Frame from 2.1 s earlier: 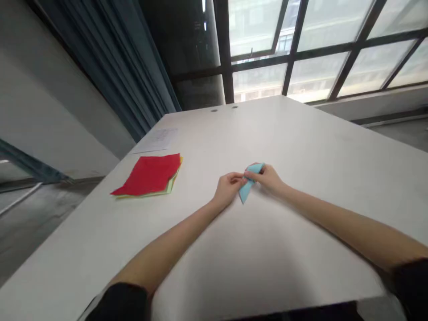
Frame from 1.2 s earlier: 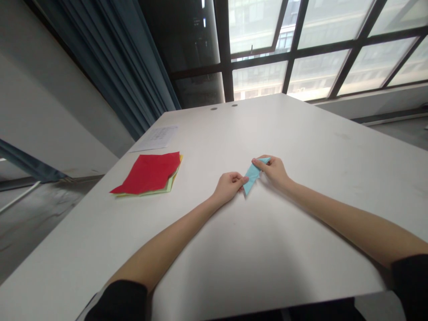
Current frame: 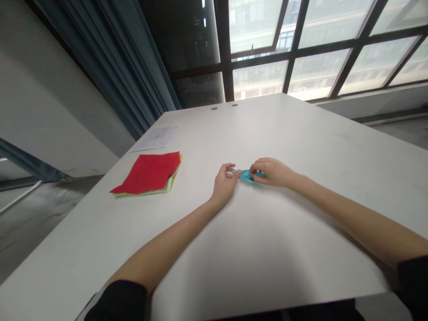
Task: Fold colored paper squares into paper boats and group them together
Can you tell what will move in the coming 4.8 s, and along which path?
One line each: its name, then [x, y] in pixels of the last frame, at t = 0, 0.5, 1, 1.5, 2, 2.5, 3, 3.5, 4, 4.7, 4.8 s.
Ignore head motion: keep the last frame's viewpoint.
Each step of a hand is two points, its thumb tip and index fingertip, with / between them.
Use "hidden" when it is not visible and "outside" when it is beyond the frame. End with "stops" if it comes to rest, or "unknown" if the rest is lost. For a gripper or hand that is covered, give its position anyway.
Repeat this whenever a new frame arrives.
light blue paper boat: [247, 176] [250, 180] [251, 181] [254, 183] [268, 151] [288, 138] [293, 139] stops
left hand: [239, 171]/[235, 166] [242, 177]/[240, 177] [244, 177]/[242, 178] [246, 178]/[243, 180] [248, 186]/[245, 174] unknown
right hand: [253, 176]/[253, 178] [254, 184]/[246, 176] [255, 180]/[248, 177] [259, 176]/[258, 180] [275, 146]/[272, 149] [293, 133]/[291, 134] [292, 131]/[289, 131] [257, 167]/[250, 157] [260, 178]/[251, 166] stops

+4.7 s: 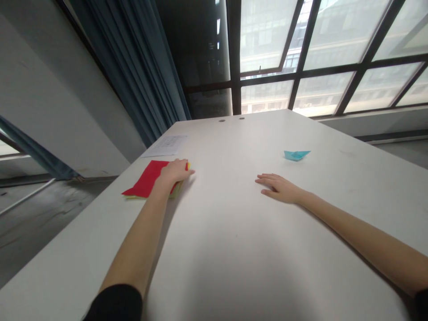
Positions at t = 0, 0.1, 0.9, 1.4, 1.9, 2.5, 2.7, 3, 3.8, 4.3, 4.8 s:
red paper square: [156, 177] [156, 177] [157, 174] [238, 170] [248, 180] [250, 182] [250, 182] [248, 183] [249, 177] [249, 184] [251, 181]
left hand: [196, 173]/[188, 165] [188, 178]/[178, 171] [171, 169]/[170, 169] [241, 190]/[243, 190] [249, 195]/[249, 195] [230, 183]/[225, 173] [229, 183]/[225, 175] [228, 183]/[228, 178] [226, 177]/[226, 173] [226, 177]/[227, 175] [225, 171]/[223, 169]
right hand: [263, 193]/[255, 182] [264, 193]/[256, 182] [264, 192]/[256, 182] [274, 171]/[268, 166] [268, 181]/[262, 177] [269, 180]/[268, 177] [268, 180]/[269, 173] [267, 180]/[267, 173] [268, 176]/[266, 173] [268, 176]/[267, 174] [271, 169]/[272, 165]

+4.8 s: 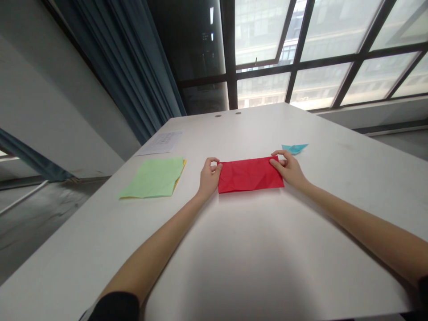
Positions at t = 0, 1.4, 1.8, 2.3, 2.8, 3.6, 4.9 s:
red paper square: [249, 175] [246, 185] stops
left hand: [222, 165]/[220, 163] [245, 194]/[239, 175] [230, 200]/[224, 174] unknown
right hand: [271, 161]/[271, 157] [253, 189]/[248, 175] unknown

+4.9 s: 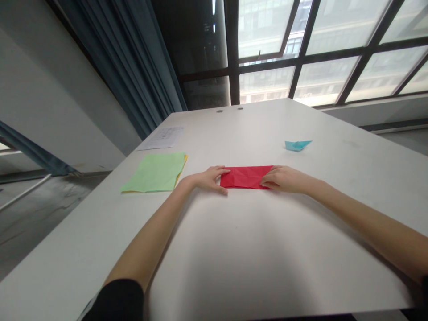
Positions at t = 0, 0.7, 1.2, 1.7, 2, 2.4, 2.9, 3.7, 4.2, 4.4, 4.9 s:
left hand: [227, 194]/[229, 170] [228, 193]/[232, 174] [231, 192]/[234, 175] [227, 176]/[231, 176] [231, 171]/[232, 171] [233, 183]/[238, 174] [224, 171]/[222, 171] [224, 177]/[227, 171] [218, 176]/[226, 178] [216, 176]/[227, 180] [248, 186]/[245, 175]

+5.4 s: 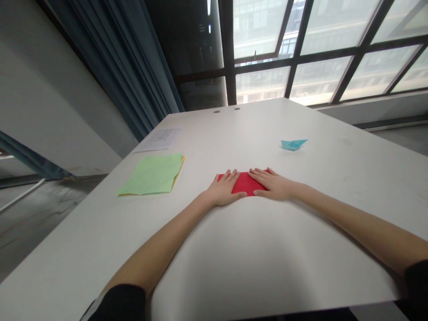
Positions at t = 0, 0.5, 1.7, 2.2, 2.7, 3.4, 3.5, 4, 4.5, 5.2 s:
left hand: [246, 194]/[240, 173] [225, 202]/[223, 173] [217, 204]/[220, 173] [215, 194]/[218, 170] [215, 194]/[219, 173] [222, 179]/[220, 174] [222, 178]/[221, 171] [218, 175]/[216, 177] [210, 181]/[219, 179] [210, 181]/[221, 182]

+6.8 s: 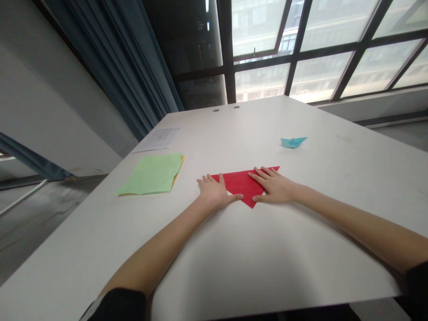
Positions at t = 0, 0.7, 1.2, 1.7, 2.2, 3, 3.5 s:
red paper square: [246, 185] [245, 186] [244, 189] [242, 191] [246, 180] [246, 180] [243, 177]
left hand: [242, 195]/[219, 174] [240, 196]/[218, 175] [240, 198]/[220, 174] [230, 204]/[221, 173] [223, 188]/[215, 164] [223, 188]/[220, 171] [222, 181]/[216, 174]
right hand: [253, 200]/[250, 173] [264, 195]/[254, 169] [265, 194]/[253, 179] [263, 183]/[258, 185] [263, 176]/[267, 179] [263, 182]/[254, 170] [258, 183]/[255, 176]

